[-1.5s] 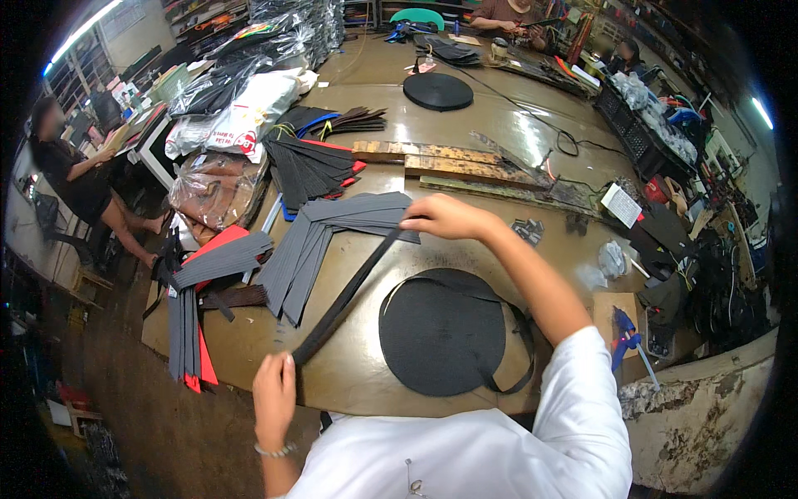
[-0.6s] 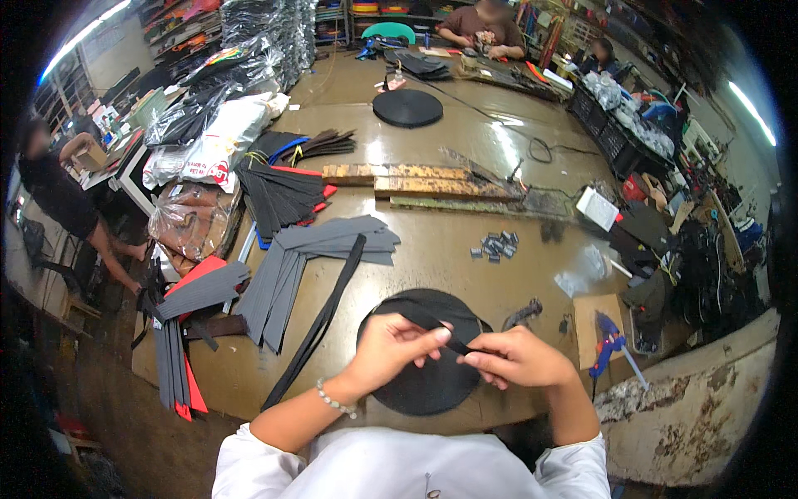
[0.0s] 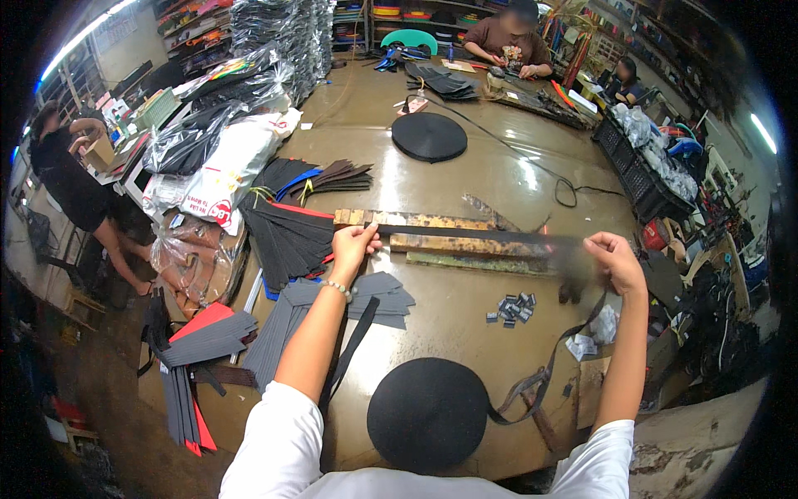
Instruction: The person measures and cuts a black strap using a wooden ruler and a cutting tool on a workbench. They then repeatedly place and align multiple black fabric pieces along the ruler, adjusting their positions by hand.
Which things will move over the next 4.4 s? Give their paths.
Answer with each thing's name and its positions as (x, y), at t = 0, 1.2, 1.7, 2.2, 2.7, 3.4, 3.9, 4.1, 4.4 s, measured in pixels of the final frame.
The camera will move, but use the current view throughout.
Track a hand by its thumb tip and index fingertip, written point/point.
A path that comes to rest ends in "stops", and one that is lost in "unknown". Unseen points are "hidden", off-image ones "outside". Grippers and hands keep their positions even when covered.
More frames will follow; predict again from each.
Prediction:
loose end of black webbing: (480, 235) (453, 252) (382, 247) (476, 257) (453, 263) (386, 250) (469, 264) (478, 256) (453, 264)
left hand: (375, 225)/(376, 236) (370, 244)/(372, 252) (365, 236)/(368, 248) (362, 232)/(363, 244) stops
right hand: (586, 243)/(587, 247) (535, 236)/(535, 241) (375, 229)/(385, 233) (579, 243)/(578, 250) (550, 258)/(553, 261) (386, 233)/(390, 242) (573, 246)/(573, 257) (594, 241)/(593, 249) (551, 263)/(554, 267)

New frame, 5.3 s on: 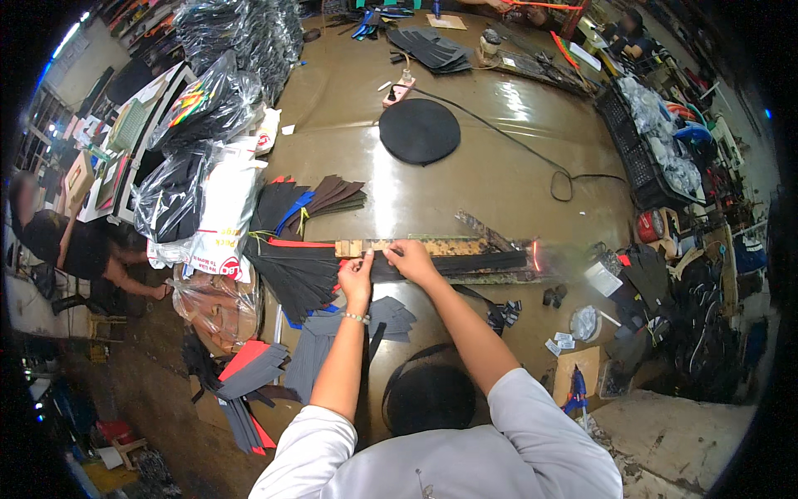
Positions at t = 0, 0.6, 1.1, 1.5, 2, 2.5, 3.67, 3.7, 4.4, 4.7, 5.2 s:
loose end of black webbing: (388, 253) (459, 262) (451, 264) (455, 263) (425, 360) (344, 459) (405, 420) (408, 421) (458, 356) (474, 303) (462, 261)
left hand: (369, 253)/(369, 263) (363, 252)/(362, 261) (368, 253)/(367, 262) (370, 252)/(369, 261) (423, 360)/(426, 354) (299, 433)/(330, 437) (384, 405)/(397, 410) (389, 407)/(401, 410) (445, 350)/(443, 343) (382, 258)/(374, 262) (371, 250)/(365, 259)
right hand: (386, 253)/(391, 255) (549, 256)/(551, 258) (547, 256)/(551, 257) (552, 264)/(556, 266) (446, 372)/(438, 367) (468, 317)/(487, 287) (621, 372)/(622, 377) (622, 372)/(622, 378) (480, 383)/(462, 386) (549, 334)/(549, 339) (565, 255)/(566, 256)

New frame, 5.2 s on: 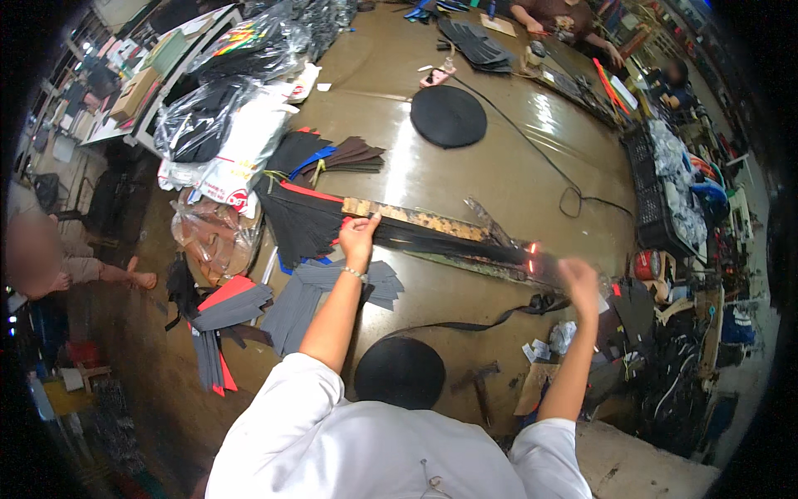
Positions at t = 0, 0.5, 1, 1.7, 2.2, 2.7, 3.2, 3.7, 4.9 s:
loose end of black webbing: (461, 245) (457, 245) (381, 218) (454, 257) (446, 243) (394, 219) (417, 237) (452, 240) (414, 258)
right hand: (561, 263)/(562, 265) (543, 262)/(544, 264) (381, 214)/(387, 216) (541, 293)/(541, 296) (535, 262)/(536, 266) (397, 218)/(399, 222) (453, 256)/(464, 256) (535, 257)/(534, 261) (444, 287)/(448, 290)

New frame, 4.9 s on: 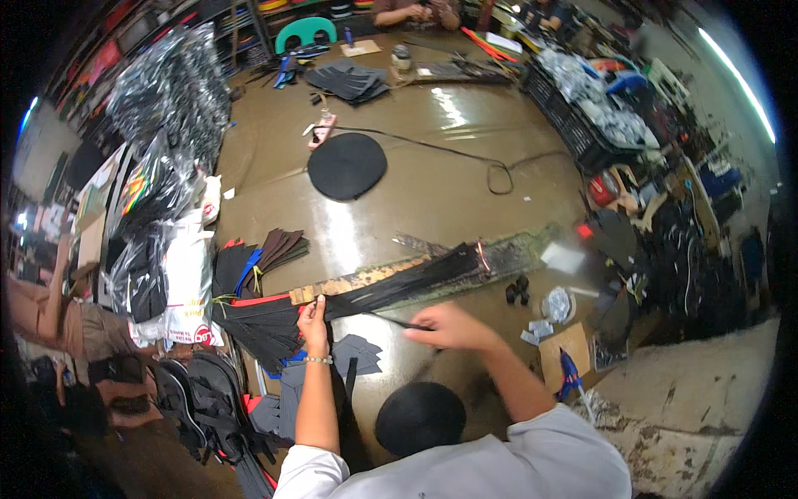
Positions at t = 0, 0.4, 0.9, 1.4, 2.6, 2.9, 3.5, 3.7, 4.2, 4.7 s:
loose end of black webbing: (374, 316) (416, 277) (413, 281) (337, 292) (408, 281) (362, 285) (350, 296) (402, 292) (404, 281) (341, 290)
right hand: (407, 333)/(415, 332) (499, 257)/(501, 258) (493, 252)/(499, 253) (327, 293)/(335, 290) (496, 254)/(502, 253) (371, 284)/(375, 282) (362, 304)/(377, 296) (475, 285)/(479, 287) (488, 260)/(490, 261) (342, 292)/(347, 292)

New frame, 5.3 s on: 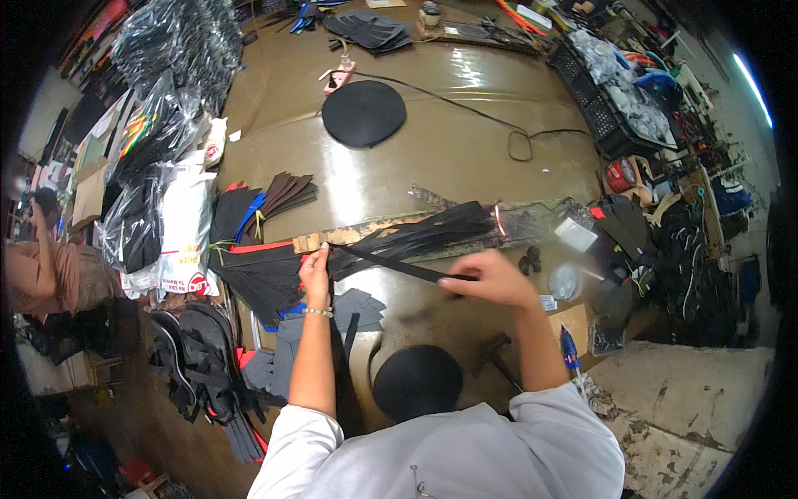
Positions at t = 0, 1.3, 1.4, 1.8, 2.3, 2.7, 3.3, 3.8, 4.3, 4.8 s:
loose end of black webbing: (393, 264) (337, 239) (337, 240) (403, 270) (414, 237) (438, 228) (345, 244) (423, 233) (418, 236) (341, 239)
right hand: (446, 286)/(451, 285) (333, 236)/(338, 235) (333, 238)/(340, 238) (480, 298)/(487, 305) (501, 224)/(502, 226) (427, 226)/(432, 224) (349, 248)/(364, 238) (519, 214)/(521, 218) (518, 223)/(527, 223) (335, 235)/(341, 232)

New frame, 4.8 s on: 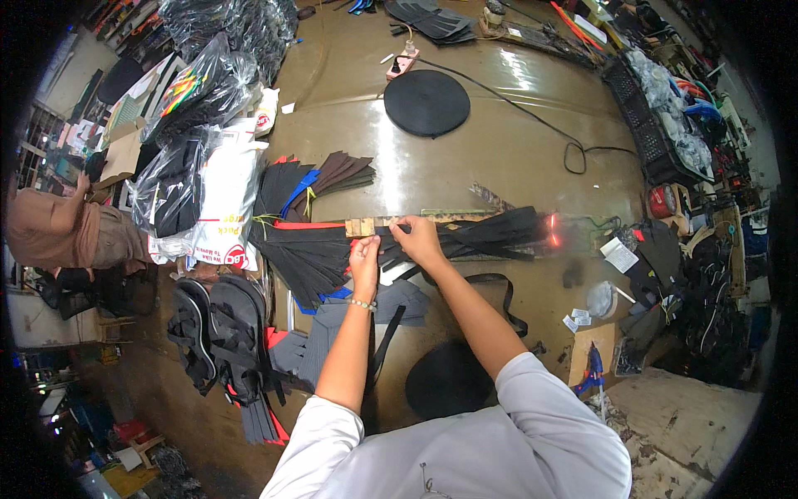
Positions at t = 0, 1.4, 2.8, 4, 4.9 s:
loose end of black webbing: (393, 227) (470, 235) (470, 232) (419, 247) (467, 232)
right hand: (389, 223)/(394, 220) (561, 228)/(566, 234) (558, 232)/(559, 234) (448, 263)/(458, 258) (558, 226)/(559, 231)

